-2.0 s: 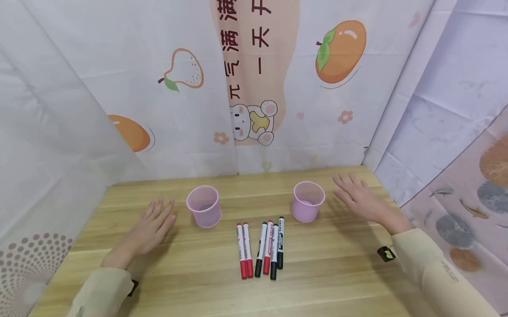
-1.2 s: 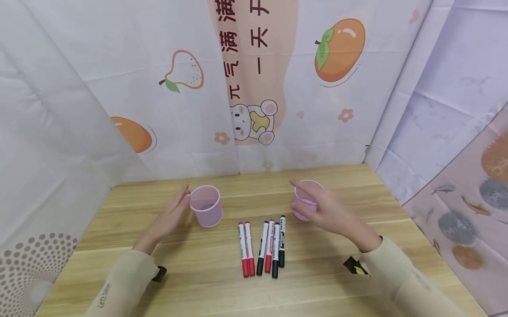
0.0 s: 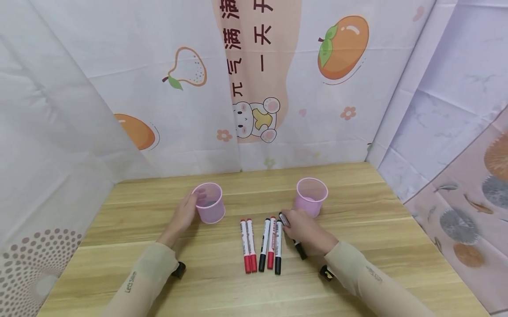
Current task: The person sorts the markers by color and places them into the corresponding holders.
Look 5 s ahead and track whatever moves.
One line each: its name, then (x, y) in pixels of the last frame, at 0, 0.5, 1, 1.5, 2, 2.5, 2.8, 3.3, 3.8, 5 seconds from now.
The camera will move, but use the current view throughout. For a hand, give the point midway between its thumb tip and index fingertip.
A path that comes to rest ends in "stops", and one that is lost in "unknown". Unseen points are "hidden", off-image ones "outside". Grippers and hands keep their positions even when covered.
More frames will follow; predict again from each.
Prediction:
white marker with black cap: (293, 235) (293, 236) (294, 236) (288, 225) (257, 210) (221, 184) (208, 176) (201, 186) (203, 193) (203, 198)
right hand: (282, 226) (284, 227) (283, 227) (274, 216) (241, 199) (212, 168) (201, 163) (193, 173) (193, 179) (194, 183)

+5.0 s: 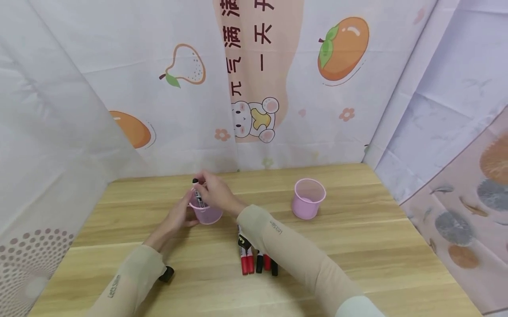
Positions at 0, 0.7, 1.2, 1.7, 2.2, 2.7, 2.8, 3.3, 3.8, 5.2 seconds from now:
white marker with black cap: (275, 267) (275, 267) (275, 267) (275, 267) (275, 267) (275, 267) (275, 267) (275, 267) (275, 267) (276, 248)
right hand: (191, 183) (191, 180) (192, 180) (193, 180) (193, 180) (193, 180) (193, 180) (194, 180) (201, 181) (271, 234)

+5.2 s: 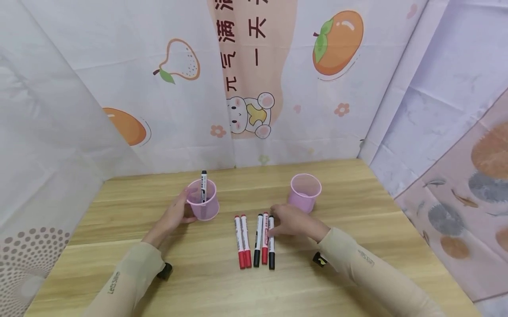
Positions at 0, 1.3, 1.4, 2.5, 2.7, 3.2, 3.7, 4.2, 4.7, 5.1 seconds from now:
white marker with black cap: (271, 242) (284, 237) (284, 237) (274, 228) (269, 225) (260, 222) (256, 221) (256, 220) (250, 219) (245, 217)
right hand: (267, 230) (273, 227) (272, 225) (260, 215) (254, 213) (244, 209) (239, 209) (239, 208) (232, 208) (229, 205)

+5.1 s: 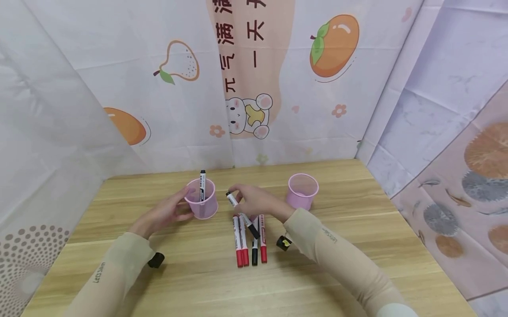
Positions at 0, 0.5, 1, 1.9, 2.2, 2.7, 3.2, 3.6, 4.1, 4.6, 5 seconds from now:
white marker with black cap: (243, 215) (227, 208) (208, 191) (196, 178) (195, 174) (195, 182) (194, 187) (195, 188) (195, 192) stops
right hand: (228, 204) (215, 192) (201, 174) (192, 162) (191, 159) (190, 168) (187, 172) (186, 174) (186, 177) stops

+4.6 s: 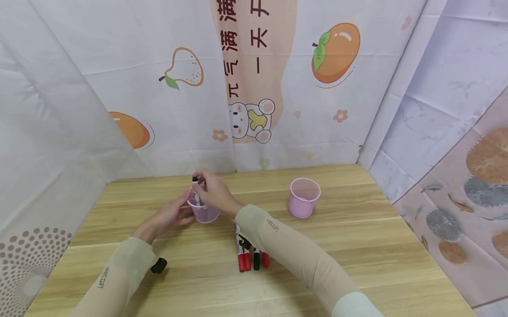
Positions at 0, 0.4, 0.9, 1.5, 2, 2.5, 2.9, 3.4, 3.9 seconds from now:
white marker with black cap: (256, 254) (256, 254) (256, 254) (256, 254) (256, 254) (256, 254) (256, 254) (256, 254) (264, 241)
right hand: (189, 182) (189, 182) (192, 181) (193, 179) (193, 177) (195, 178) (212, 178) (243, 211) (254, 227)

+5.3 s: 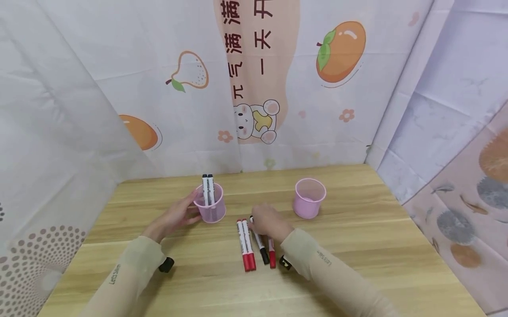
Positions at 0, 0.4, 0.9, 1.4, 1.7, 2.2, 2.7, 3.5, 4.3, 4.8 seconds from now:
white marker with black cap: (260, 240) (260, 234) (261, 234) (257, 228) (252, 221) (239, 210) (229, 201) (212, 180) (209, 188) (206, 193)
right hand: (250, 228) (249, 225) (249, 225) (245, 216) (239, 206) (226, 193) (218, 182) (206, 162) (202, 171) (199, 175)

